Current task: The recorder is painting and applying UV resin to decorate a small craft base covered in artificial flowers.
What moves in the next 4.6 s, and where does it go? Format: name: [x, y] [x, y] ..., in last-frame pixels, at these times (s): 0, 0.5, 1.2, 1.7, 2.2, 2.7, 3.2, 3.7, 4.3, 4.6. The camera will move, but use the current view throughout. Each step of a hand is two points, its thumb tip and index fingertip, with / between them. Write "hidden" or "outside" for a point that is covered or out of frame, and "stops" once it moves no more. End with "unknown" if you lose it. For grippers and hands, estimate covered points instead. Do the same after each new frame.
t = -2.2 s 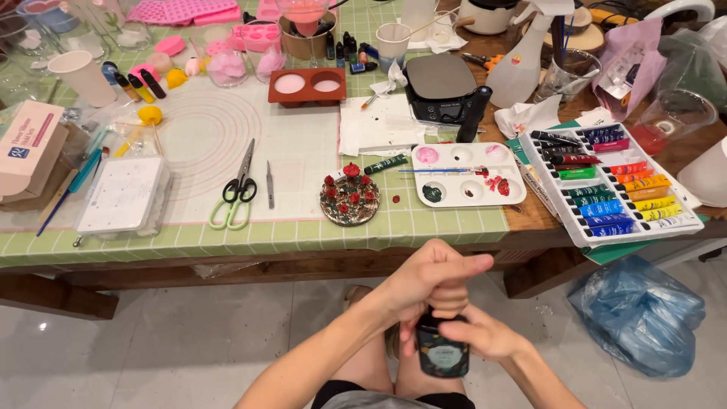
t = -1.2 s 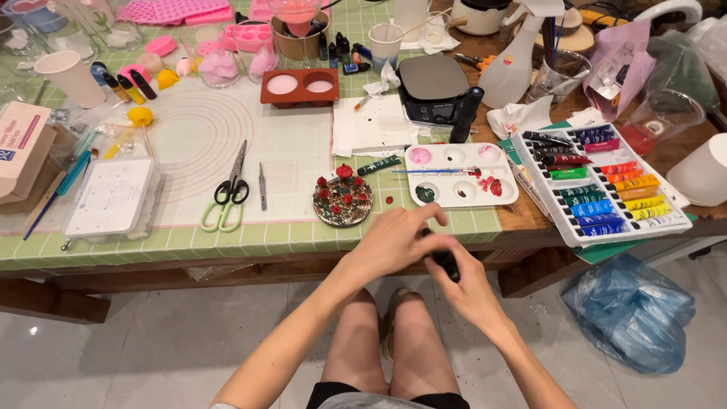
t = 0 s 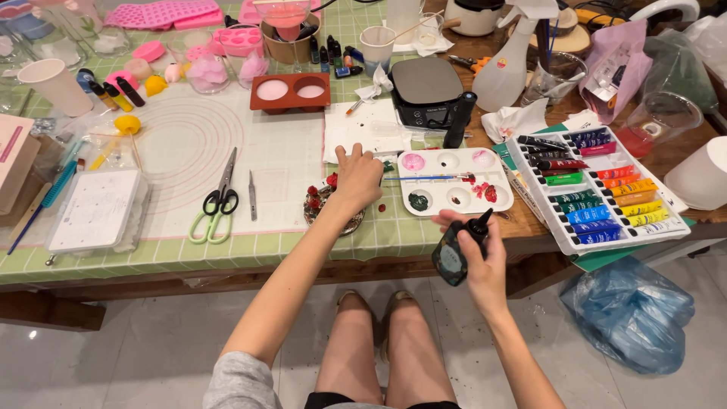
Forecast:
black UV resin bottle: [457, 252] [383, 211] [270, 182] [300, 172] [357, 172] [363, 172] [343, 169] [302, 150] [320, 154] [320, 154]
small red flower piece: [382, 208] [389, 206] [396, 204] [402, 194] [405, 198] [407, 197] [415, 191] [423, 192] [426, 198] [428, 201]
left hand: [368, 187]/[371, 185] [399, 241]/[400, 202] [288, 195]/[284, 175] [302, 171]/[310, 159] [357, 162]/[358, 155] [359, 166]/[359, 160] [351, 189]/[349, 161] [315, 158]/[308, 140] [307, 180]/[288, 145] [352, 244]/[298, 187]
right hand: [461, 231]/[461, 216] [437, 195]/[418, 164] [390, 210]/[396, 201] [412, 197]/[402, 203] [416, 198]/[409, 202] [417, 197]/[409, 202] [425, 194]/[416, 195] [433, 197]/[426, 196] [432, 204]/[426, 203] [436, 209]/[428, 208]

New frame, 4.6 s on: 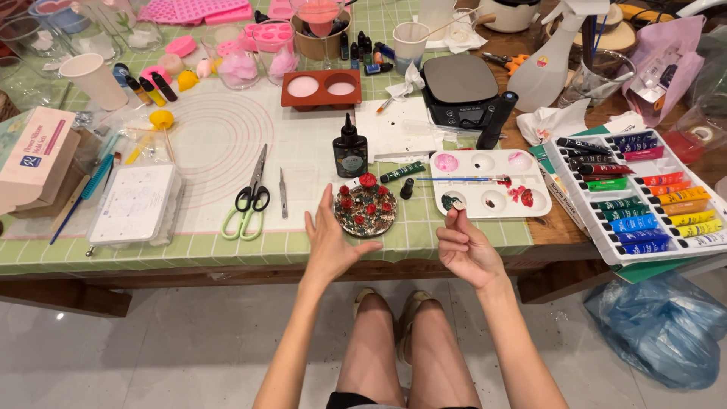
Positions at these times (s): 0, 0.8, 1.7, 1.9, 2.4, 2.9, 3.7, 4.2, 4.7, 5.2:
small red flower piece: [458, 204] [465, 210] [476, 217] [471, 219] [465, 224] [461, 224] [459, 220] [458, 214] [456, 213] hidden
round craft base with red flowers: [365, 209] [378, 218] [460, 246] [461, 249] [465, 252] [463, 252] [463, 251] [461, 247] [462, 248] [479, 259]
left hand: [377, 245]/[325, 186] [397, 243]/[341, 193] [474, 284]/[424, 205] [477, 286]/[426, 207] [479, 288]/[431, 210] [477, 287]/[433, 210] [476, 287]/[431, 208] [478, 284]/[424, 203] [478, 283]/[422, 202] [446, 293]/[435, 201]
right hand: [466, 212]/[458, 212] [475, 216]/[467, 213] [488, 225]/[482, 213] [482, 228]/[478, 212] [476, 232]/[472, 217] [472, 233]/[468, 219] [468, 229]/[462, 217] [468, 221]/[459, 207] [468, 218]/[457, 196] [546, 215]/[468, 226]

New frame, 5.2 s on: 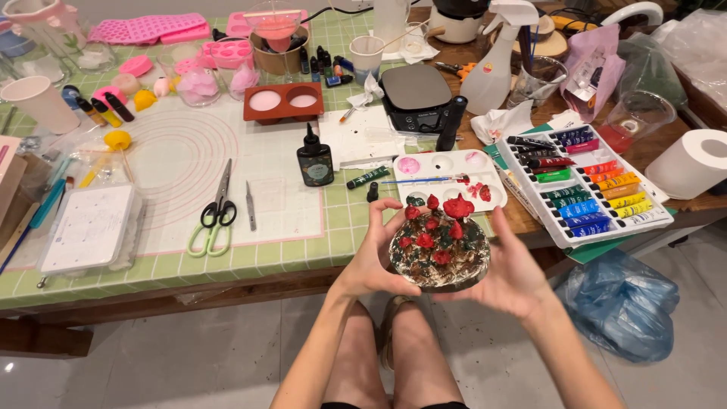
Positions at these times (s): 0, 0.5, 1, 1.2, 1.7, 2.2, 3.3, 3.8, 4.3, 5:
round craft base with red flowers: [440, 251] [483, 236] [516, 228] [519, 227] [481, 239] [453, 246] [452, 248] [431, 236] stops
black UV flashlight: [451, 124] [451, 124] [453, 119] [450, 116] [461, 155] [431, 176] [436, 182] [397, 174] [396, 172] [408, 178]
left hand: [416, 290]/[400, 204] [451, 270]/[467, 181] [463, 125]/[460, 91] [461, 116]/[452, 88] [453, 147]/[423, 121] [434, 169]/[401, 139] [442, 179]/[412, 148] [397, 165]/[368, 144] [396, 164]/[367, 141] [409, 171]/[381, 147]
right hand: [500, 208]/[432, 225] [543, 202]/[478, 195] [563, 211]/[514, 187] [567, 213]/[517, 188] [525, 223]/[489, 203] [508, 227]/[469, 211] [482, 229]/[460, 217] [469, 230]/[452, 215] [467, 211]/[433, 207] [455, 225]/[442, 219]

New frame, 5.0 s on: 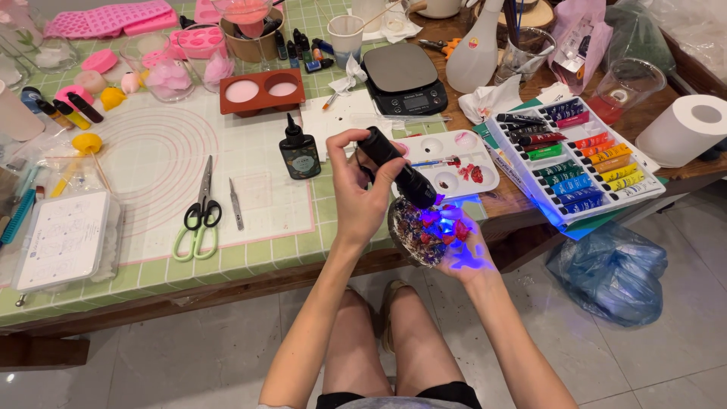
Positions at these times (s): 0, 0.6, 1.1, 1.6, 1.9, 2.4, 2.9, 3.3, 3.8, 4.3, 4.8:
round craft base with red flowers: [425, 228] [434, 232] [431, 232] [436, 239] [436, 240] [434, 231] [429, 231] [428, 232] [426, 230] [408, 225] [409, 224]
black UV flashlight: [398, 167] [448, 160] [478, 166] [503, 182] [505, 183] [464, 165] [457, 165] [461, 166] [457, 165] [422, 164] [414, 162]
left hand: [398, 160]/[367, 135] [463, 147]/[439, 111] [497, 172]/[495, 126] [506, 201]/[524, 156] [508, 203]/[527, 159] [487, 161]/[473, 118] [478, 157]/[463, 116] [485, 164]/[474, 120] [479, 162]/[467, 117] [441, 156]/[421, 118] [430, 153]/[409, 116]
right hand: [448, 210]/[434, 205] [452, 210]/[430, 207] [451, 207]/[425, 207] [452, 206]/[424, 208] [453, 206]/[424, 206] [452, 208]/[422, 209] [452, 209]/[421, 210] [446, 210]/[422, 211] [446, 207]/[421, 206] [429, 202]/[408, 204] [431, 198]/[406, 202]

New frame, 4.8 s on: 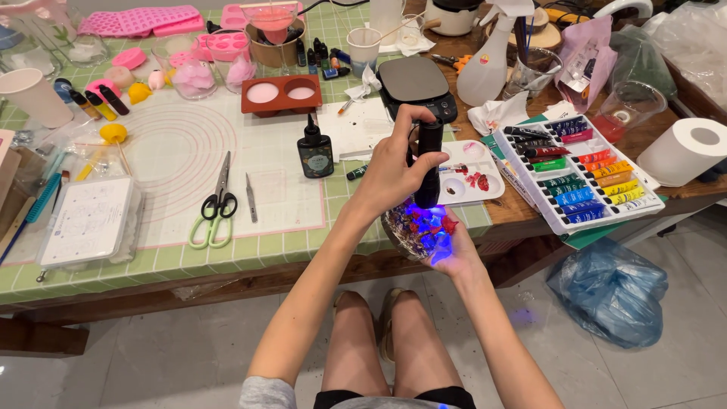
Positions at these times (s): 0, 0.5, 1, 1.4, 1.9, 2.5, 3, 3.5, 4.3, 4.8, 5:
round craft base with red flowers: [417, 228] [418, 228] [419, 229] [420, 229] [420, 228] [404, 232] [397, 230] stops
black UV flashlight: [428, 164] [431, 164] [432, 166] [436, 169] [439, 171] [410, 177] [393, 176] [386, 175] [383, 175] [390, 174] [392, 174]
left hand: [444, 156]/[425, 120] [446, 157]/[428, 122] [448, 158]/[431, 122] [450, 163]/[433, 126] [454, 166]/[436, 128] [424, 176]/[403, 144] [407, 168]/[380, 147] [397, 166]/[370, 146] [394, 161]/[366, 147] [402, 161]/[375, 144] [406, 163]/[379, 146]
right hand: [440, 204]/[415, 206] [443, 205]/[418, 207] [440, 205]/[418, 206] [441, 204]/[420, 202] [441, 205]/[420, 201] [430, 204]/[411, 204] [427, 201]/[405, 204] [429, 204]/[404, 200] [426, 210]/[403, 204] stops

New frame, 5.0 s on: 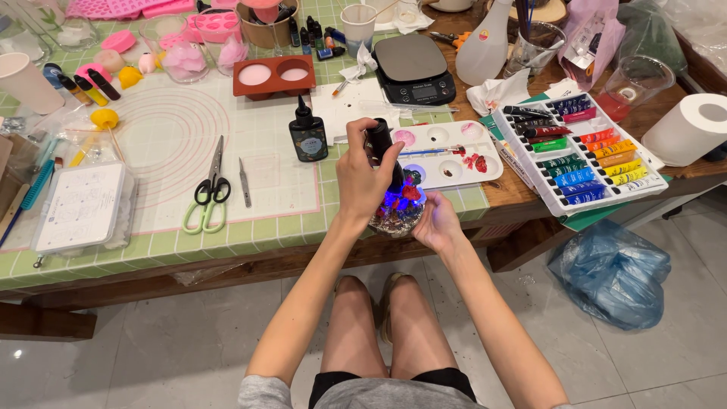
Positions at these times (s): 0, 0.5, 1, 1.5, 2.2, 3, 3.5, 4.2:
black UV flashlight: [385, 155] [388, 154] [372, 158] [338, 180] [344, 180] stops
left hand: [399, 143]/[371, 125] [404, 145]/[378, 126] [381, 147]/[350, 134] [328, 169]/[299, 169] [334, 169]/[304, 170] stops
right hand: [423, 192]/[400, 186] [424, 192]/[401, 186] [426, 185]/[407, 184] [427, 193]/[406, 184] [431, 185]/[402, 182] [423, 177]/[403, 178] [422, 181]/[405, 180] [416, 183]/[402, 180]

